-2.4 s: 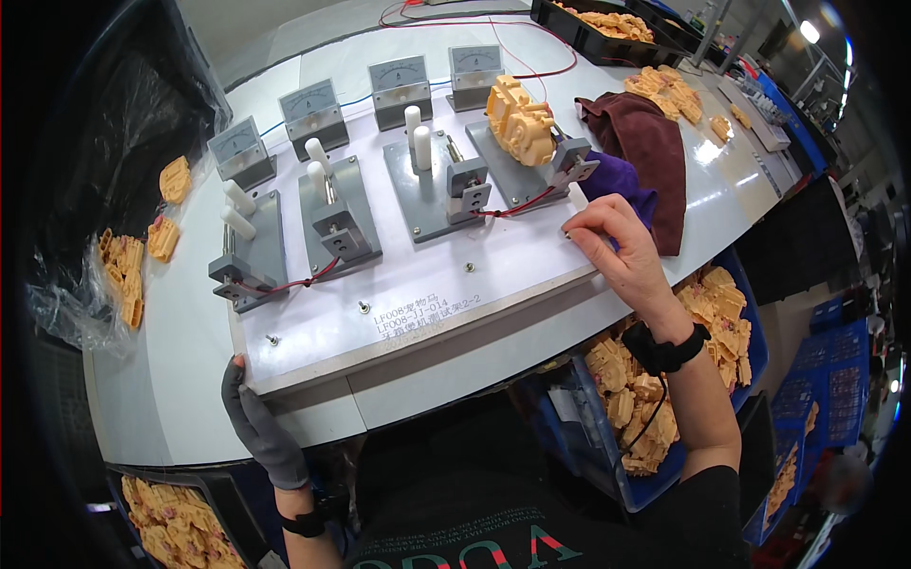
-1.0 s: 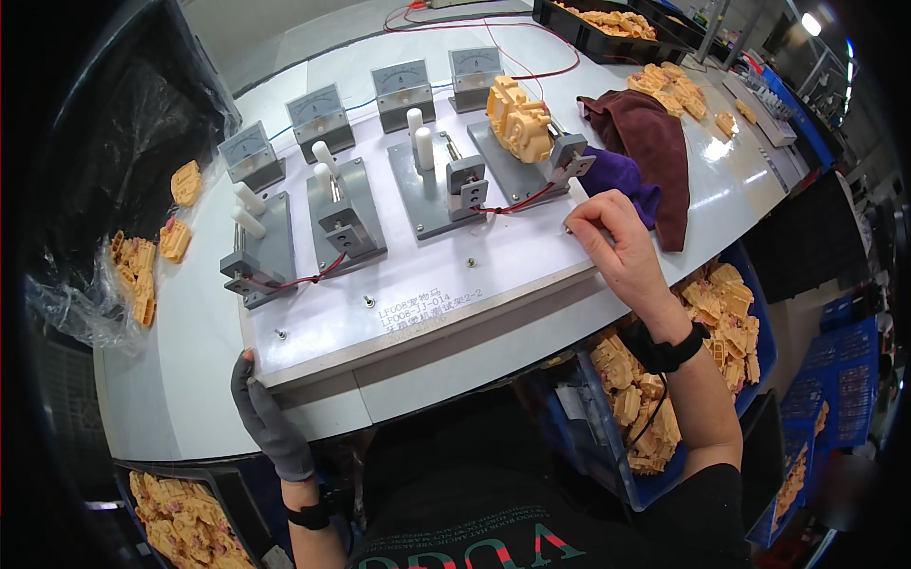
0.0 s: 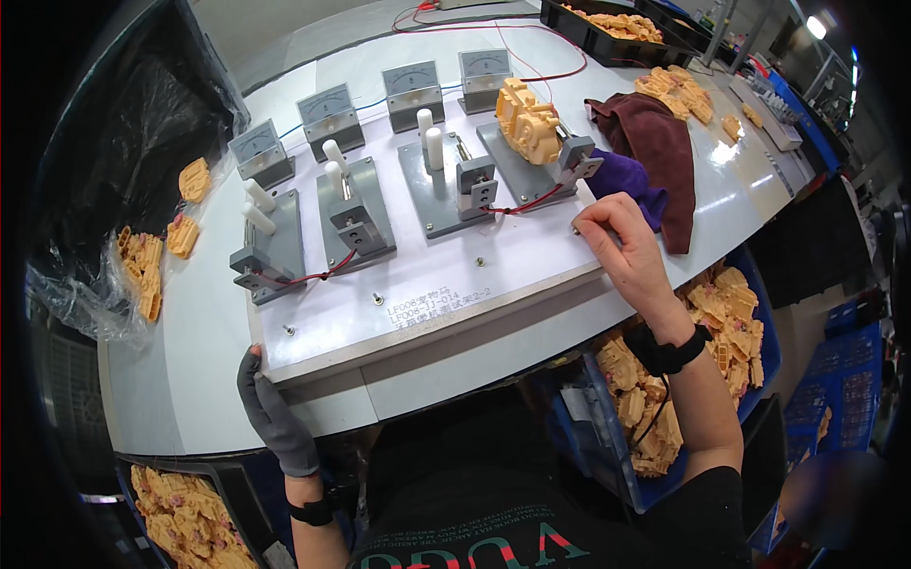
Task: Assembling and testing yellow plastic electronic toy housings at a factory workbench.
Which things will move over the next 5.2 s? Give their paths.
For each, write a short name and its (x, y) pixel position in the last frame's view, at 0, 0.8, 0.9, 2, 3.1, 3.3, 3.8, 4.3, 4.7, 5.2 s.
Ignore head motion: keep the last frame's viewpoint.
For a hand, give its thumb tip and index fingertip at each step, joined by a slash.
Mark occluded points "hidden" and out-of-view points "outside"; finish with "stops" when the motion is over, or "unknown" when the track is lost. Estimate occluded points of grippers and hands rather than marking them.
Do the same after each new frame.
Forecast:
yellow plastic toy housing: (528, 122) (528, 122) (528, 122) (538, 127) (138, 331) (165, 316) (212, 208) (248, 182) (253, 216) (253, 216)

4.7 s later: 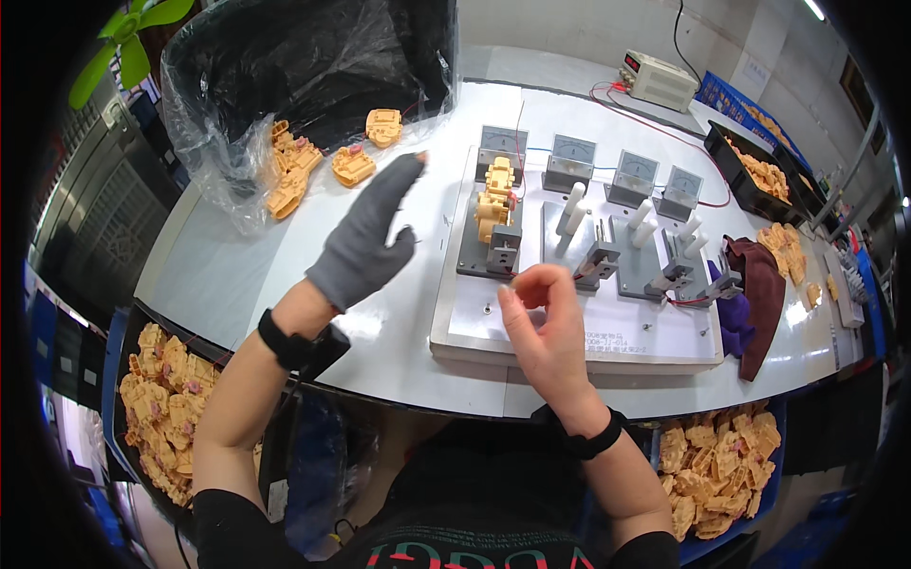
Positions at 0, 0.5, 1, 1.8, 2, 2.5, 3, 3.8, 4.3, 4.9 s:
yellow plastic toy housing: (495, 199) (495, 199) (495, 199) (495, 199) (495, 199) (495, 199) (495, 199) (408, 125) hidden hidden
left hand: (404, 230)/(427, 164) (380, 315)/(383, 262) (383, 349)/(387, 271) unknown
right hand: (506, 295)/(522, 277) (489, 317)/(492, 306) (496, 312)/(498, 305) (497, 309)/(499, 304) (497, 313)/(499, 307) (496, 316)/(498, 310) (507, 293)/(527, 260) (533, 280)/(531, 236) (526, 287)/(527, 233) (519, 315)/(534, 260)

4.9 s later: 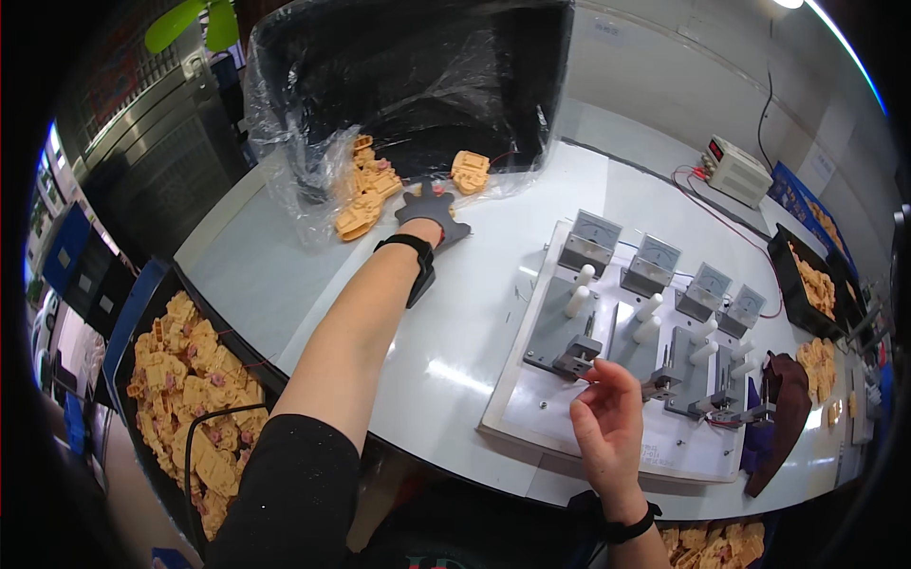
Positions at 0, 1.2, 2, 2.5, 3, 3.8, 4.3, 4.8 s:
yellow plastic toy housing: (430, 191) (538, 388) (545, 400) (529, 407) (531, 408) (521, 358) (513, 354) (540, 251)
left hand: (456, 231)/(448, 196) (486, 350)/(527, 343) (503, 370)/(532, 375) (483, 358)/(514, 365) (484, 375)/(509, 371) (515, 434)/(492, 301) (517, 394)/(513, 303) (536, 229)/(540, 231)
right hand: (571, 409)/(599, 360) (608, 407)/(581, 365) (621, 397)/(559, 398) (609, 395)/(524, 419) (607, 393)/(528, 416) (515, 436)/(557, 395) (501, 461)/(528, 423) (569, 376)/(588, 343)

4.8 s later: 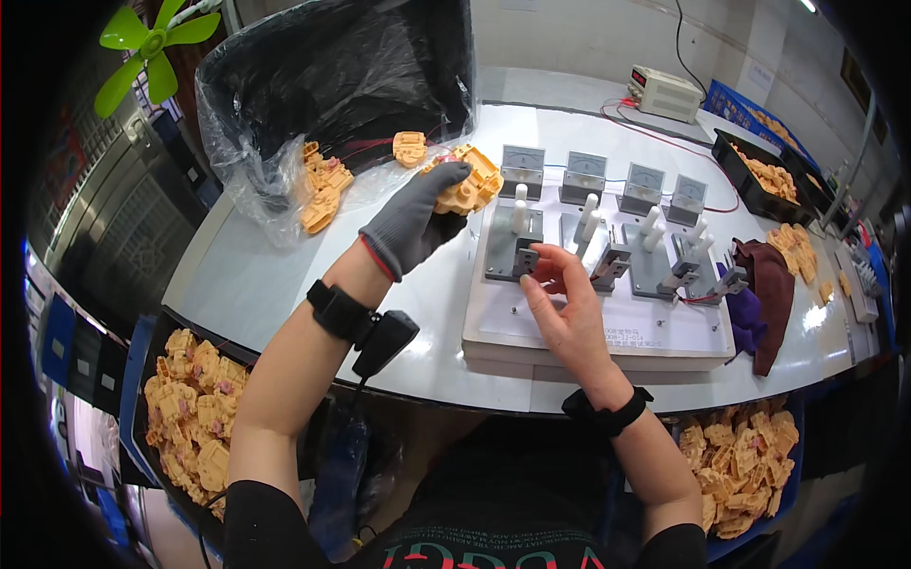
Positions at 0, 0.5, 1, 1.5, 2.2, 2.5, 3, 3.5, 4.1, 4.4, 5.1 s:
yellow plastic toy housing: (467, 179) (512, 179) (517, 211) stops
yellow plastic toy housing: (408, 148) (408, 148) (408, 148) (414, 147) (393, 150) (447, 192) (563, 286) (522, 222) (553, 180) (565, 168) (599, 204)
left hand: (460, 164)/(469, 170) (525, 164)/(499, 150) (490, 188)/(484, 163) (423, 167)/(400, 133) (403, 178)/(383, 147) (436, 253)/(424, 176) (548, 338)/(556, 250) (476, 208)/(498, 217) (518, 142)/(536, 176) (549, 130)/(551, 157) (603, 206)/(586, 174)
right hand: (527, 284)/(536, 251) (518, 305)/(522, 268) (530, 294)/(547, 254) (532, 319)/(546, 313) (520, 315)/(532, 309) (532, 305)/(535, 281) (573, 335)/(593, 279) (602, 283)/(607, 256) (605, 290)/(604, 275) stops

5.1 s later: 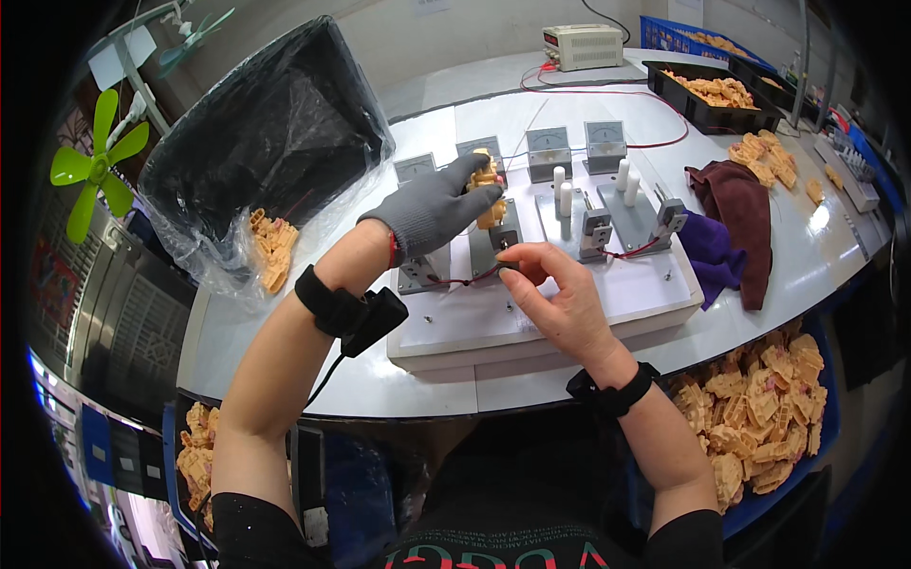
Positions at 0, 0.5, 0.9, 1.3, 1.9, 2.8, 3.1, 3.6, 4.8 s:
yellow plastic toy housing: (485, 189) (481, 208) stops
yellow plastic toy housing: (275, 270) (275, 270) (275, 270) (284, 279) (283, 270) (339, 331) (407, 347) (452, 380) (373, 305)
left hand: (490, 189)/(475, 161) (471, 208)/(472, 185) (304, 231)/(284, 218) (277, 262)/(257, 267) (296, 286)/(269, 271) (318, 342)/(347, 311) (371, 358)/(405, 315) (370, 342)/(427, 329) (318, 316)/(385, 298)
right hand: (508, 279)/(506, 261) (535, 259)/(542, 226) (565, 267)/(567, 234) (576, 272)/(578, 239) (565, 270)/(567, 237) (528, 291)/(529, 257) (445, 370)/(446, 321) (493, 350)/(460, 354) (620, 232)/(612, 216)

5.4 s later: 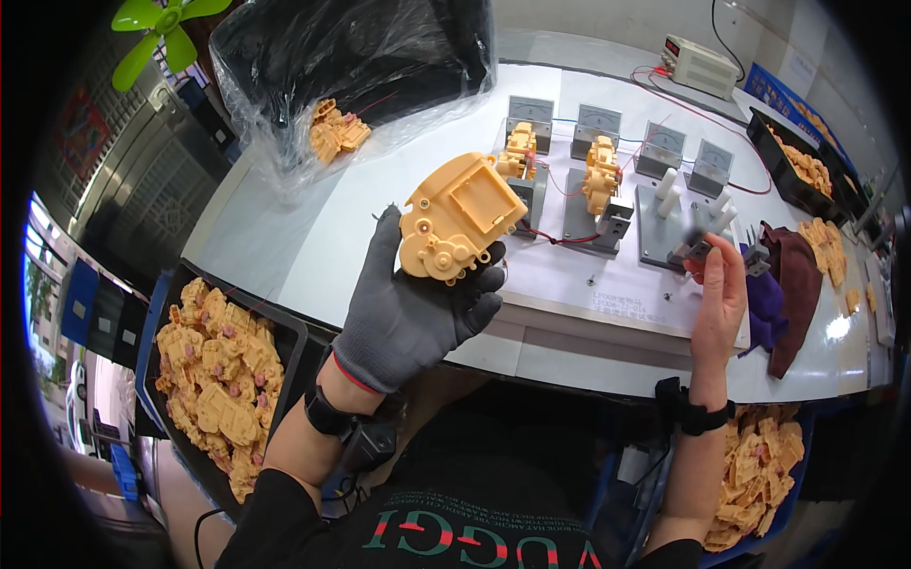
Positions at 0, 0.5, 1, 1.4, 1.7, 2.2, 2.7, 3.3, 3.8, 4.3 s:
yellow plastic toy housing: (460, 218) (522, 147) (672, 170) (678, 202) (679, 221) (676, 193) stops
yellow plastic toy housing: (340, 135) (340, 135) (340, 135) (340, 135) (340, 135) (340, 135) (343, 138) (343, 144) (507, 207) (685, 257)
left hand: (386, 209)/(480, 218) (470, 138)/(517, 152) (654, 193)/(675, 147) (662, 219)/(689, 168) (665, 242)/(696, 185) (391, 176)/(385, 144) (344, 157)/(319, 138) (324, 134)/(330, 122) (493, 210)/(525, 159) (663, 307)/(634, 171)
right hand: (716, 254)/(707, 237) (701, 259)/(695, 256) (694, 262)/(690, 260) (698, 263)/(694, 260) (697, 259)/(698, 253) (733, 267)/(727, 254) (744, 292)/(742, 274) (730, 268)/(727, 250) (620, 328)/(678, 265) (632, 325)/(708, 268)

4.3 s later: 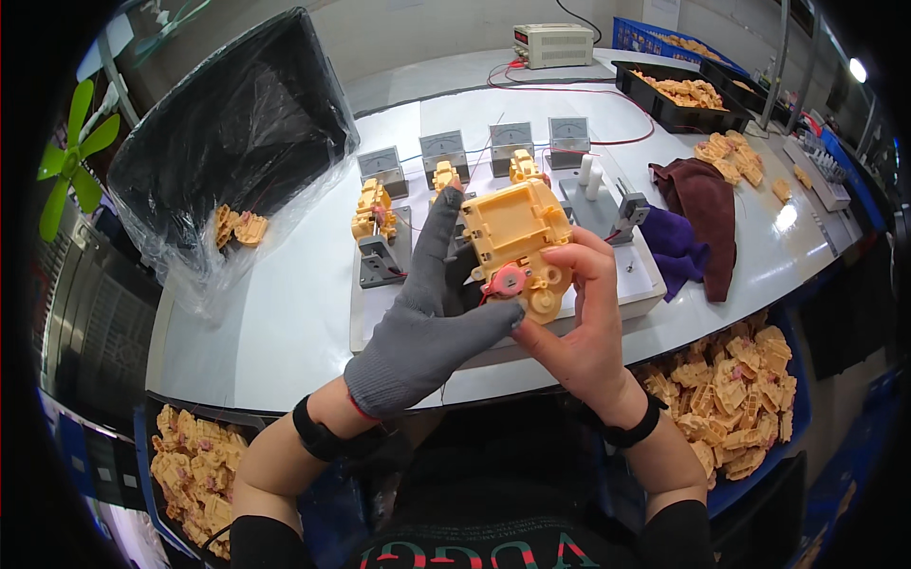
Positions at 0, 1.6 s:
yellow plastic toy housing: (518, 249) (389, 219)
left hand: (510, 304)/(454, 190) (354, 238)/(422, 217)
right hand: (501, 328)/(554, 247) (651, 215)/(642, 203)

